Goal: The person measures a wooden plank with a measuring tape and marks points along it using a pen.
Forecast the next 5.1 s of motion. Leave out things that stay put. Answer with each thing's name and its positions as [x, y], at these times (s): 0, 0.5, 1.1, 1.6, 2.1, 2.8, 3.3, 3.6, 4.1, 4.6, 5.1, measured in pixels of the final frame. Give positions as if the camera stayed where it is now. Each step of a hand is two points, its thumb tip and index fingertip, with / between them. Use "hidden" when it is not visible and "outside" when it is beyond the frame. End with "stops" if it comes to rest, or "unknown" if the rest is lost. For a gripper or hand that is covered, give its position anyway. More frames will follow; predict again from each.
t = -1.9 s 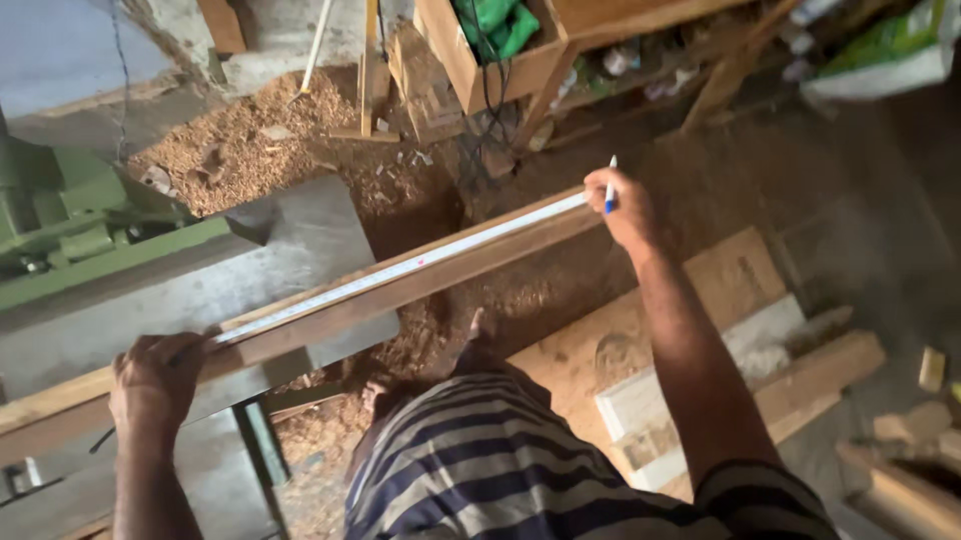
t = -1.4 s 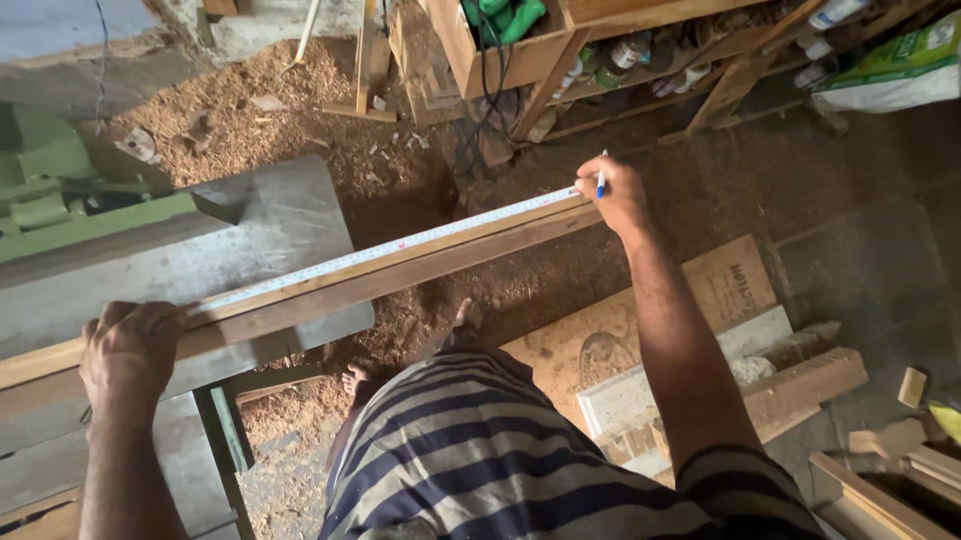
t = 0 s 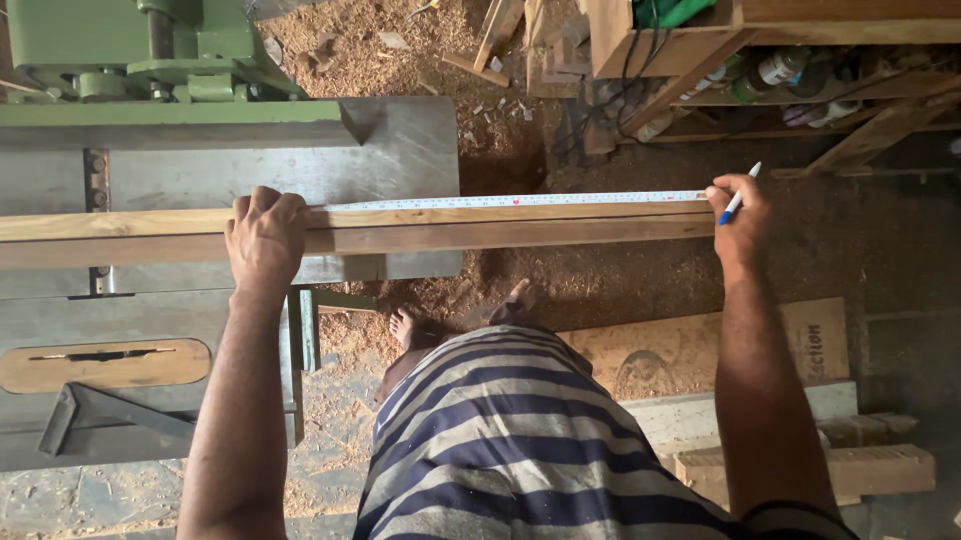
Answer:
measuring tape with white blade: [503, 201] [503, 202] [504, 202] [505, 201] [505, 206] [503, 203] [485, 226] [505, 222] [513, 222] [513, 220] [501, 224]
white pen with blue cap: [739, 195] [740, 195] [741, 194] [742, 195] [744, 190] [743, 187] [735, 199] [749, 204] [755, 208] stops
left hand: [307, 214]/[302, 209] [306, 215]/[302, 210] [306, 214]/[302, 212] [307, 213]/[304, 209] [305, 219]/[303, 216] [305, 218]/[300, 213] [292, 240]/[288, 237] [295, 233]/[308, 227] [314, 234]/[309, 230] stops
right hand: [709, 191]/[718, 182] [710, 191]/[719, 182] [710, 190]/[719, 182] [712, 190]/[721, 181] [713, 190]/[721, 180] [710, 190]/[719, 179] [703, 204]/[710, 195] [712, 209]/[721, 197] [722, 211]/[730, 201] stops

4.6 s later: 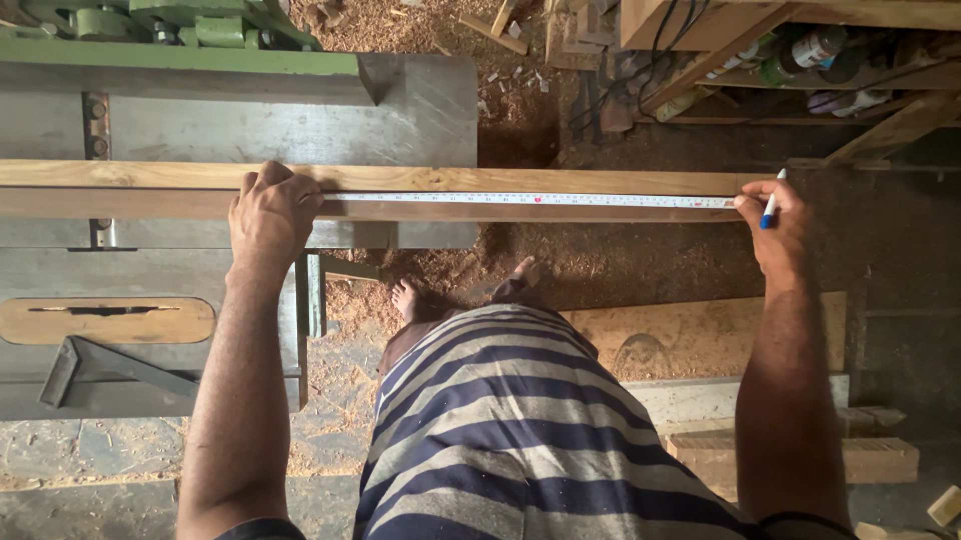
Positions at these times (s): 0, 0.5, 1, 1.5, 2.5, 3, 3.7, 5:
measuring tape with white blade: [526, 198] [514, 201] [530, 199] [532, 200] [381, 182] [343, 171] [341, 168] [367, 142]
white pen with blue cap: [773, 199] [774, 203] [775, 203] [781, 201] [628, 168] [576, 165] [574, 165] [592, 149]
left hand: [320, 199]/[314, 199] [316, 200]/[309, 196] [320, 195]/[327, 189] [325, 201]/[321, 193] [157, 194]/[156, 197] [140, 166]/[142, 175] [130, 177]/[138, 173] [170, 141]/[165, 140]
right hand: [739, 203]/[747, 193] [741, 204]/[748, 195] [744, 202]/[752, 194] [748, 199]/[755, 193] [598, 173]/[605, 162] [548, 170]/[555, 160] [545, 168]/[554, 160] [564, 155]/[572, 142]

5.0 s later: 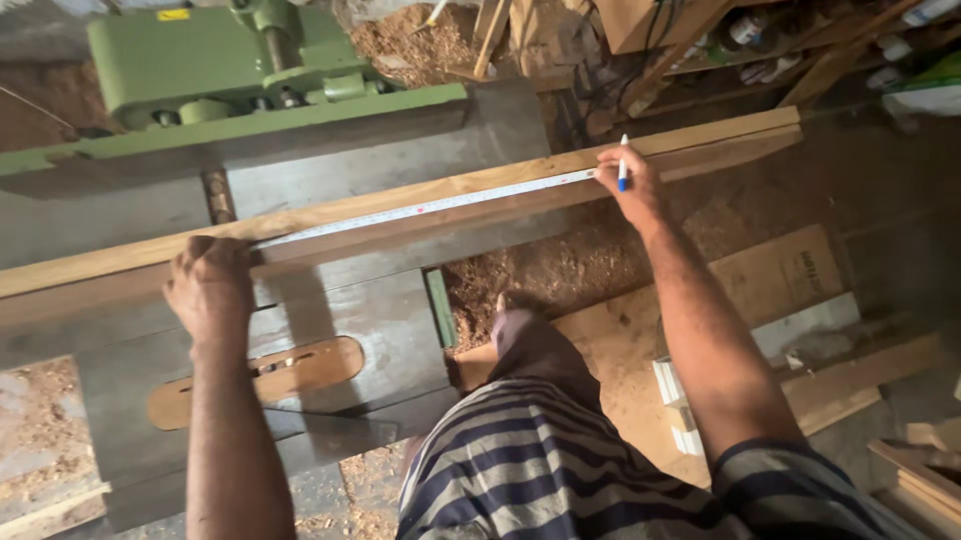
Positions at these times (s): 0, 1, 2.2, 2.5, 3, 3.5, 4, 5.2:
measuring tape with white blade: [423, 207] [515, 200] [557, 181] [560, 182] [564, 181] [573, 183] [580, 179] [565, 179]
white pen with blue cap: [623, 164] [687, 150] [793, 128] [799, 130] [807, 132] [810, 134] [814, 134] [805, 128]
left hand: [251, 250]/[245, 250] [328, 242]/[321, 240] [347, 232]/[346, 233] [349, 233]/[345, 234] [348, 232]/[346, 236] [361, 232]/[359, 232] [375, 229]/[368, 230] [346, 245]/[342, 242]
right hand: [599, 174]/[602, 161] [672, 160]/[672, 153] [769, 129]/[770, 121] [771, 131]/[774, 124] [777, 132]/[779, 125] [777, 137]/[783, 127] [783, 133]/[787, 125] [779, 128]/[781, 122]

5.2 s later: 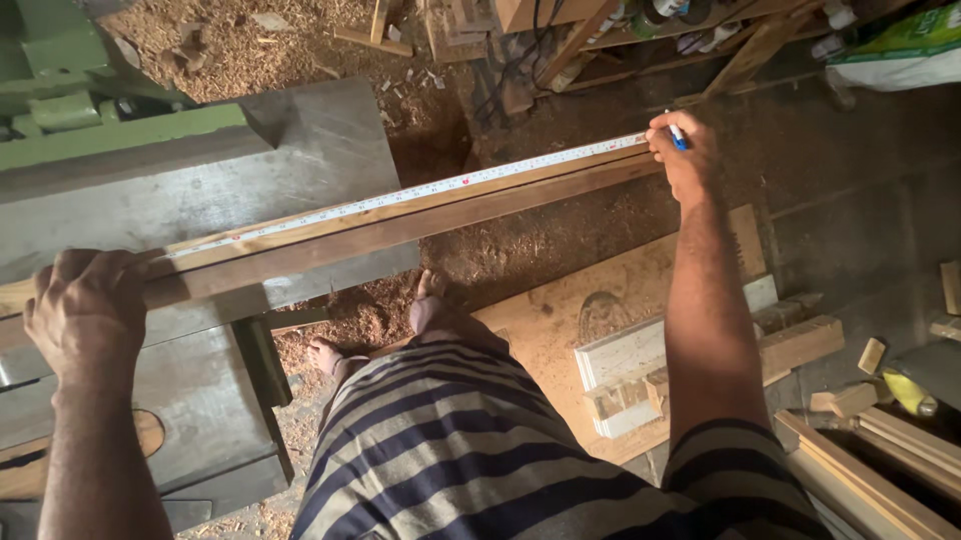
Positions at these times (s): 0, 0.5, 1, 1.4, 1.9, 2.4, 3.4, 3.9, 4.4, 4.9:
measuring tape with white blade: [405, 195] [403, 195] [408, 193] [417, 194] [419, 195] [421, 194] [420, 193] [416, 195] [420, 192] [425, 192]
white pen with blue cap: [676, 133] [673, 133] [680, 132] [595, 163] [505, 198] [502, 198] [502, 200] [534, 198] [532, 202] [540, 201]
left hand: [128, 283]/[126, 279] [131, 279]/[125, 277] [135, 275]/[135, 275] [150, 262]/[145, 265] stops
right hand: [650, 133]/[653, 126] [646, 135]/[649, 126] [651, 130]/[653, 122] [573, 156]/[567, 153] [473, 194]/[477, 190] [471, 196]/[474, 191] [472, 197]/[474, 193] [520, 183]/[520, 169] [515, 191]/[516, 173] [523, 184]/[521, 170]

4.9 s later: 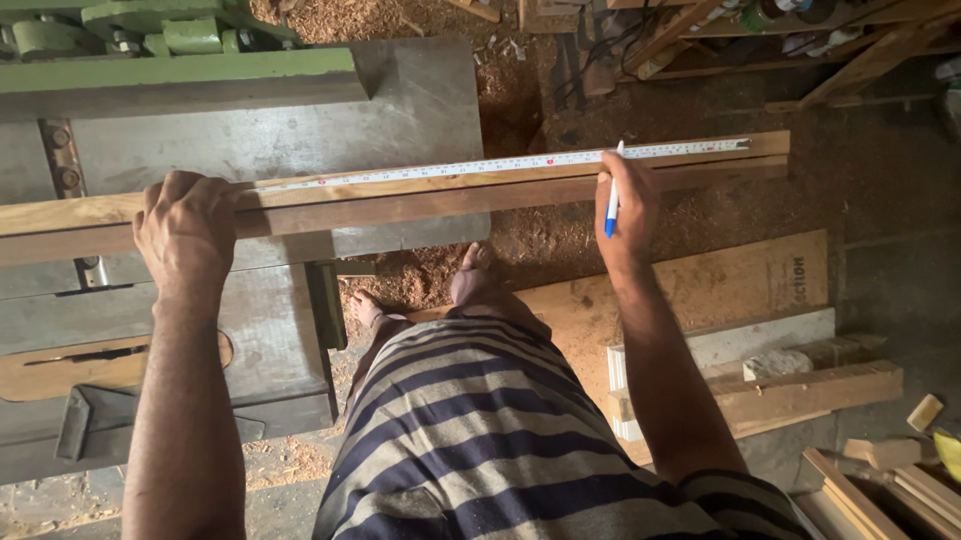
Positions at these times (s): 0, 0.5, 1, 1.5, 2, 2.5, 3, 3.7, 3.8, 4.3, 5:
measuring tape with white blade: [499, 164] [494, 165] [491, 167] [492, 167] [490, 170] [349, 182] [364, 166] [364, 166] [361, 170] [355, 170] [335, 180]
white pen with blue cap: [614, 191] [566, 181] [557, 184] [562, 183] [652, 188] [466, 211] [472, 195] [472, 191] [473, 194] [478, 201] [404, 199]
left hand: [231, 193]/[225, 195] [230, 196]/[229, 198] [232, 193]/[226, 195] [228, 197]/[226, 194] [220, 195]/[224, 199] [109, 225]/[114, 218] [114, 210]/[117, 207] [121, 213]/[121, 213] [124, 215]/[120, 216] [115, 200]/[122, 193] [115, 213]/[126, 204]
right hand: [600, 170]/[601, 155] [530, 174]/[535, 168] [525, 177]/[530, 173] [526, 176]/[532, 175] [629, 175]/[646, 156] [437, 215]/[453, 174] [452, 198]/[462, 163] [452, 194]/[460, 157] [447, 195]/[459, 158] [460, 194]/[462, 171] [373, 194]/[374, 177]

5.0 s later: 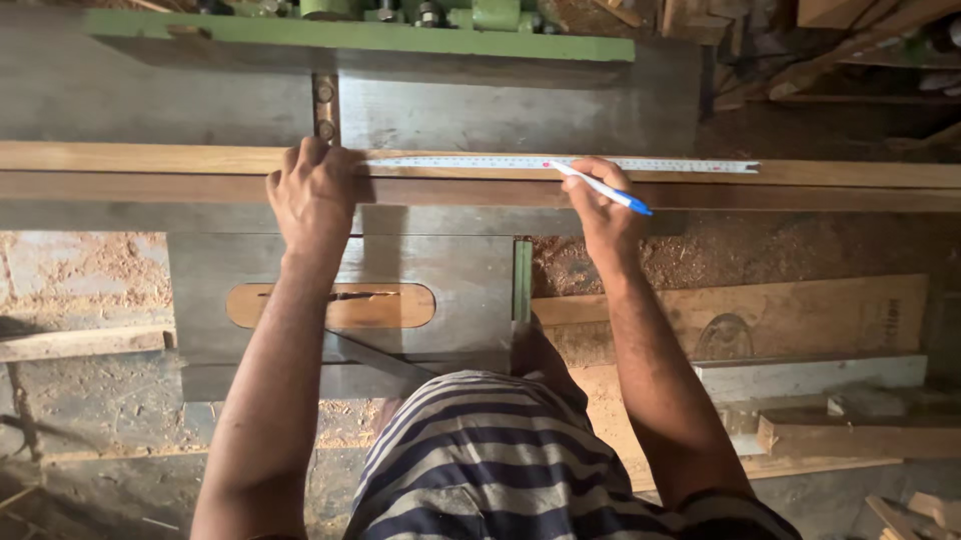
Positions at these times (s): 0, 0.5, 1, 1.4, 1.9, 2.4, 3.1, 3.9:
white pen with blue cap: [604, 189] [586, 184] [581, 185] [577, 185] [576, 185] [584, 185] [593, 180] [590, 178]
right hand: [574, 181]/[576, 165] [554, 175]/[556, 170] [551, 176]/[553, 175] [548, 177]/[551, 172] [548, 177]/[551, 172] [549, 180]/[553, 177] [559, 172]/[562, 167] [557, 171]/[560, 166]

